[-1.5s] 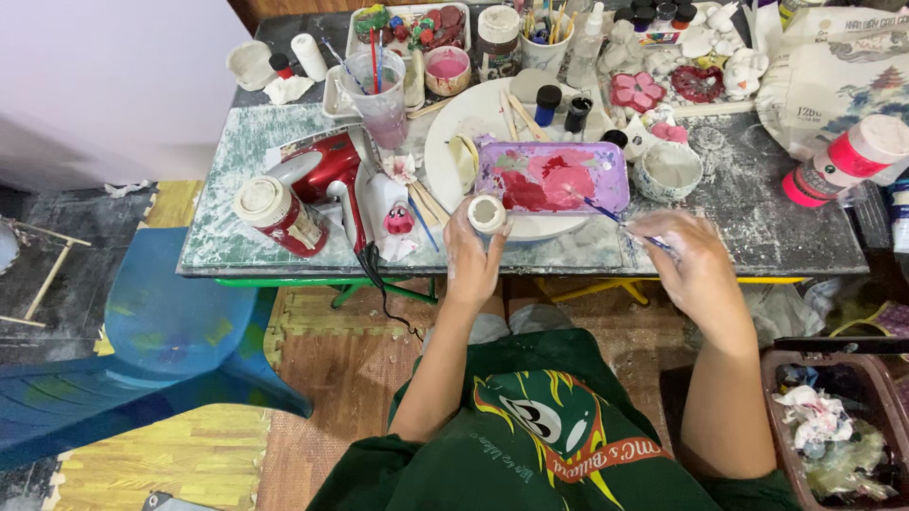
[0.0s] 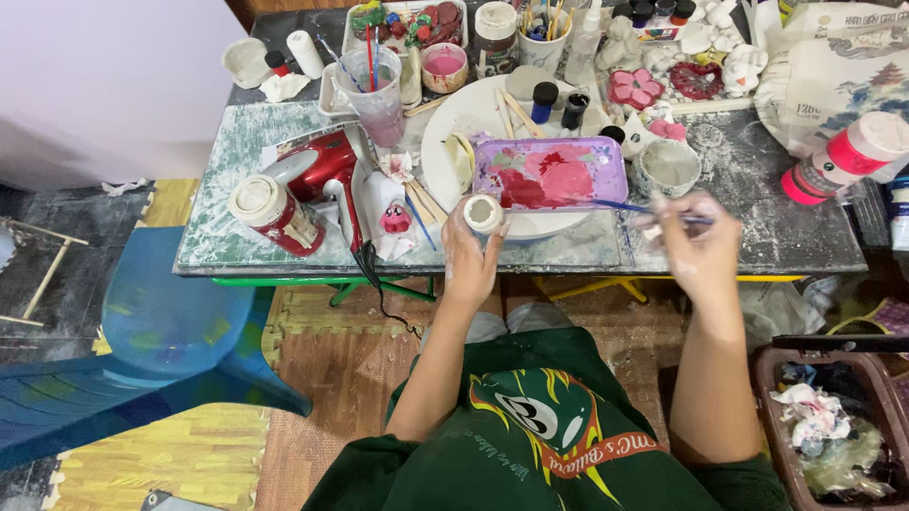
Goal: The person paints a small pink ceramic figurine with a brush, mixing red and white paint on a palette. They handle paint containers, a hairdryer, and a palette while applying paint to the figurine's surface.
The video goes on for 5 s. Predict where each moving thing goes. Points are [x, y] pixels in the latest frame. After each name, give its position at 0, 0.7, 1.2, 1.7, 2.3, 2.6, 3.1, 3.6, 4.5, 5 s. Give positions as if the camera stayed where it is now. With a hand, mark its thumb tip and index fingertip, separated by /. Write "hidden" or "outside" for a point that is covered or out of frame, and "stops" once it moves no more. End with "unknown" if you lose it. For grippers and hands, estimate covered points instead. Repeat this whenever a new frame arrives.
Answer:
blue paintbrush: [642, 209] [661, 209] [639, 206] [636, 204] [657, 201] [652, 191] [659, 204] [646, 211] [623, 206] [630, 205]
right hand: [660, 202]/[660, 215] [682, 199]/[680, 211] [662, 214]/[666, 210] [662, 210]/[665, 228] [677, 204]/[680, 209] [681, 194]/[682, 189] [694, 201]/[692, 207] [667, 213]/[664, 214] [649, 212]/[648, 213] [670, 206]/[662, 208]

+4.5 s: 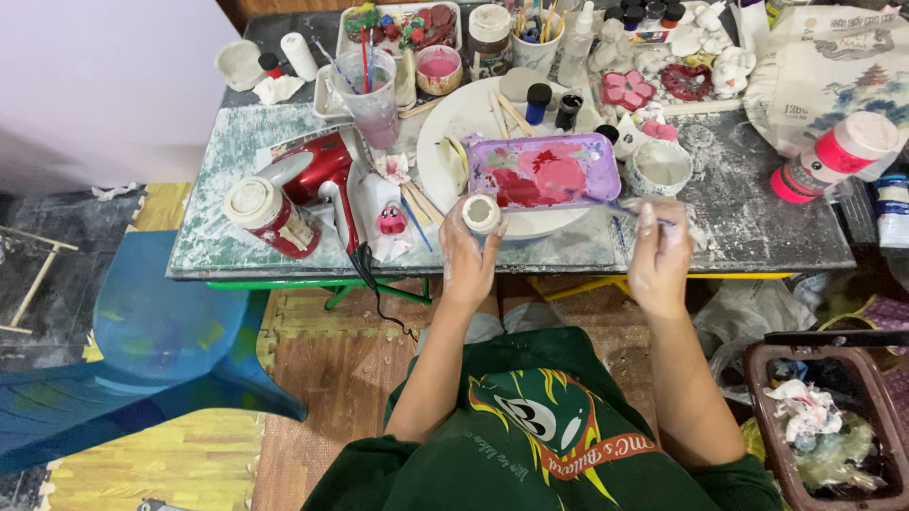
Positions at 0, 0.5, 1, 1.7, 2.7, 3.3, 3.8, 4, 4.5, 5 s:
small white paint bottle: [480, 217] [484, 220] [491, 221] [507, 224] [513, 230] [514, 236] [510, 230] [502, 225] [485, 221] [483, 218]
blue paintbrush: [618, 209] [625, 208] [655, 207] [721, 245] [563, 266] [576, 271] [619, 257] [645, 246] [619, 216] [626, 211]
left hand: [501, 228]/[468, 199] [499, 232]/[475, 200] [505, 230]/[482, 196] [513, 239]/[501, 201] [514, 244]/[507, 208] [514, 248]/[509, 213] [512, 245]/[505, 210] [504, 241]/[494, 207] [496, 232]/[472, 200] [494, 231]/[470, 198]
right hand: [644, 214]/[642, 215] [664, 209]/[656, 211] [681, 211]/[678, 212] [806, 258]/[789, 267] [574, 277]/[590, 272] [595, 288]/[616, 288] [671, 250]/[669, 262] [722, 246]/[708, 255] [646, 225]/[642, 222] [655, 212]/[654, 217]

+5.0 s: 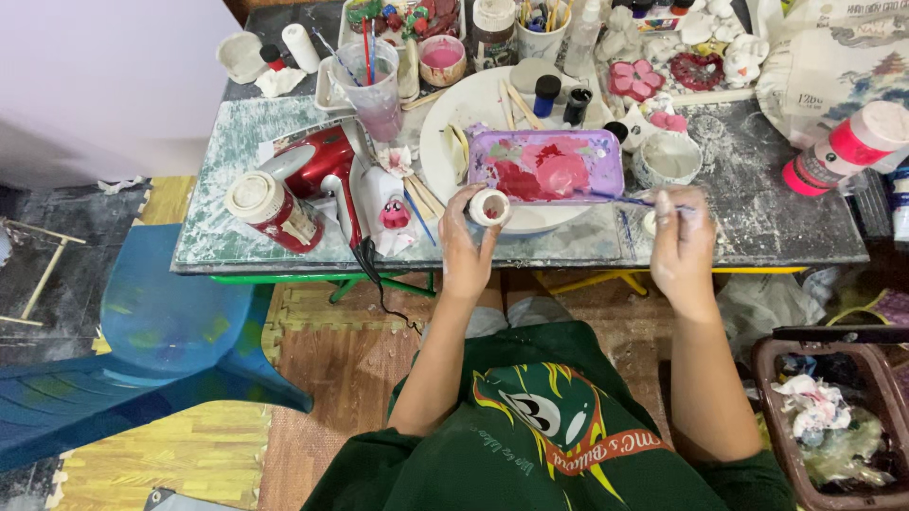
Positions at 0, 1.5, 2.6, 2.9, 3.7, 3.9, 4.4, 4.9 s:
blue paintbrush: [633, 202] [648, 187] [647, 177] [634, 190] [655, 183] [642, 185] [650, 179] [664, 177]
right hand: [663, 202]/[662, 207] [686, 194]/[681, 195] [692, 177]/[686, 180] [680, 183]/[678, 189] [694, 176]/[691, 183] [683, 177]/[685, 185] [688, 175]/[686, 182] [709, 167]/[704, 173]

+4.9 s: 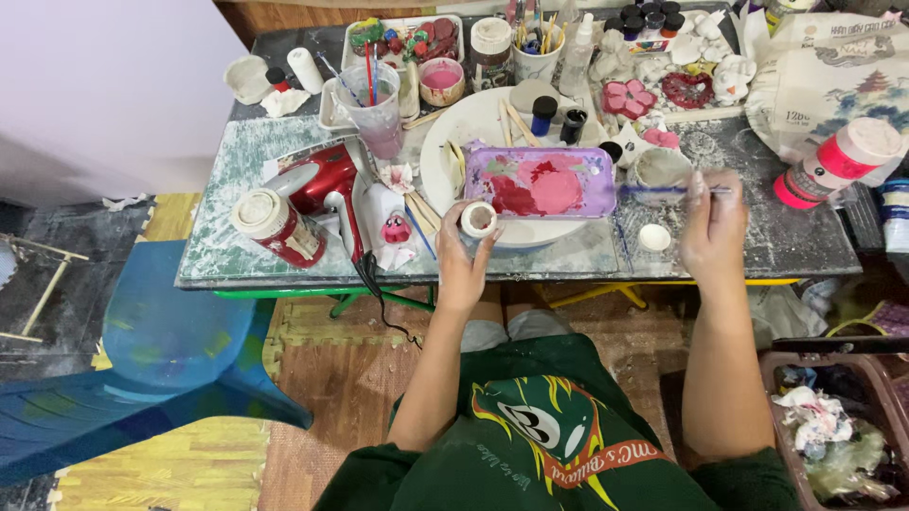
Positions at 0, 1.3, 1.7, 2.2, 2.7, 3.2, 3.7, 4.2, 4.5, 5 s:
blue paintbrush: [656, 189] [646, 185] [655, 194] [657, 195] [656, 195] [630, 193] [638, 181] [639, 184] [632, 200] [648, 211]
right hand: [699, 179]/[695, 185] [665, 191]/[662, 184] [674, 201]/[671, 205] [676, 205]/[676, 207] [667, 206]/[666, 203] [659, 199]/[655, 207] [680, 181]/[673, 192] [681, 188]/[674, 200] [679, 208]/[669, 209] [683, 212]/[672, 216]

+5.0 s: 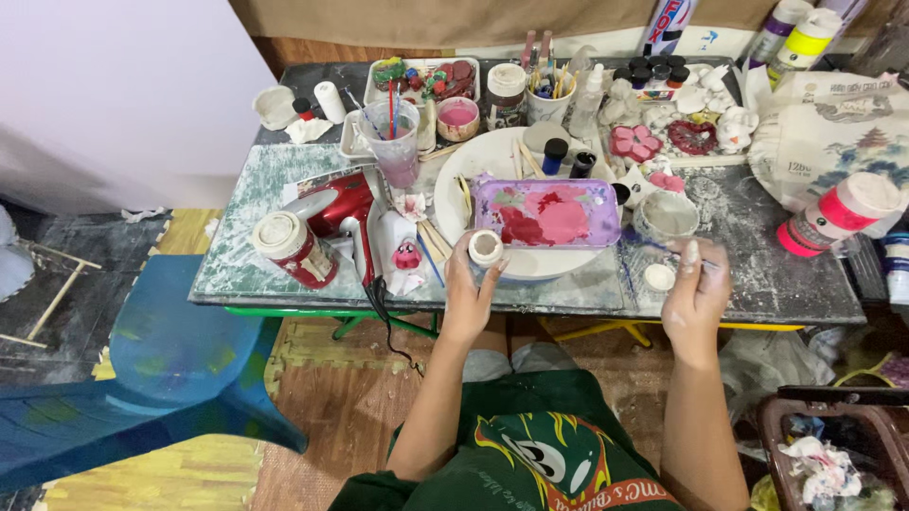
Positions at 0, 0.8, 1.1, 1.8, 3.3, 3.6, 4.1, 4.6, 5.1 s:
small white paint bottle: [483, 253] [462, 258] [426, 258] [240, 279] [519, 227] [559, 237] [557, 239] [432, 173] [441, 154]
blue paintbrush: [662, 247] [663, 228] [608, 225] [613, 217] [587, 221] stops
black jar cap: [621, 192] [621, 192] [621, 192] [621, 192] [644, 174] [609, 227] [619, 213] [630, 143] [598, 115]
left hand: [500, 261]/[475, 229] [481, 267]/[455, 236] [445, 271]/[416, 240] [263, 275]/[221, 278] [531, 249]/[506, 211] [555, 260]/[549, 214] [550, 258]/[550, 215] [455, 187]/[427, 157] [458, 165]/[434, 138]
right hand: [690, 248]/[679, 251] [719, 230]/[702, 249] [654, 236]/[649, 235] [660, 227]/[654, 226] [633, 189]/[653, 151] [613, 249]/[621, 188] [621, 236]/[620, 196] [630, 160]/[643, 127] [598, 139]/[604, 105]

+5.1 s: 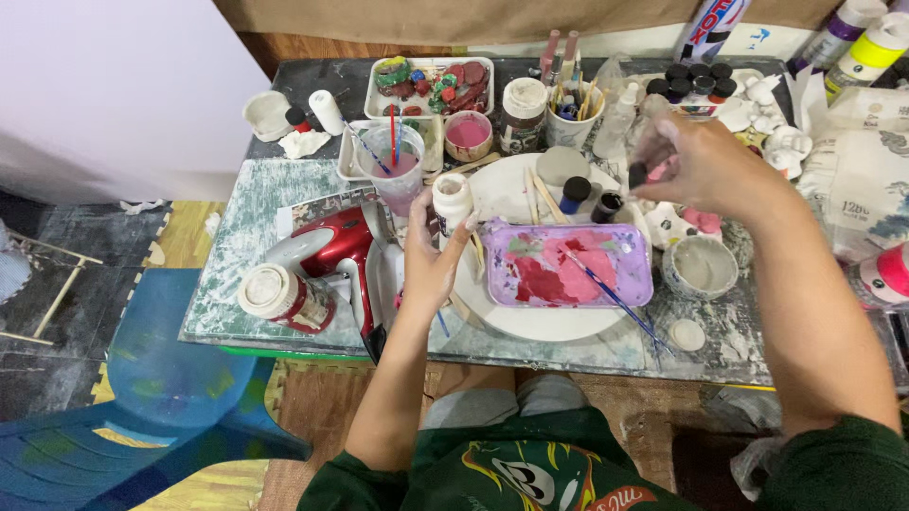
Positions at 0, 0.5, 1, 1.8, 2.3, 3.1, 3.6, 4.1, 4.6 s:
small white paint bottle: [452, 207] [459, 208] [458, 210] [596, 302] [635, 366] [633, 376] [679, 347] [669, 346] [685, 357]
black jar cap: [638, 175] [612, 193] [614, 199] [625, 205] stops
white bottle cap: [686, 335] [686, 335] [686, 335] [697, 332] [689, 384] [683, 396] [711, 338] hidden hidden
left hand: [471, 222]/[444, 187] [476, 224]/[450, 189] [477, 225]/[451, 191] [603, 320]/[586, 272] [617, 364]/[620, 339] [623, 375]/[623, 350] [675, 377]/[670, 338] [674, 367]/[694, 316] [689, 378]/[705, 314]
right hand: [634, 194]/[643, 153] [611, 218]/[603, 191] [610, 224]/[607, 191] [679, 339]/[720, 327] [667, 396]/[682, 342] [670, 381]/[669, 359] [722, 306]/[700, 330] [715, 309]/[692, 337] [728, 315]/[714, 337]

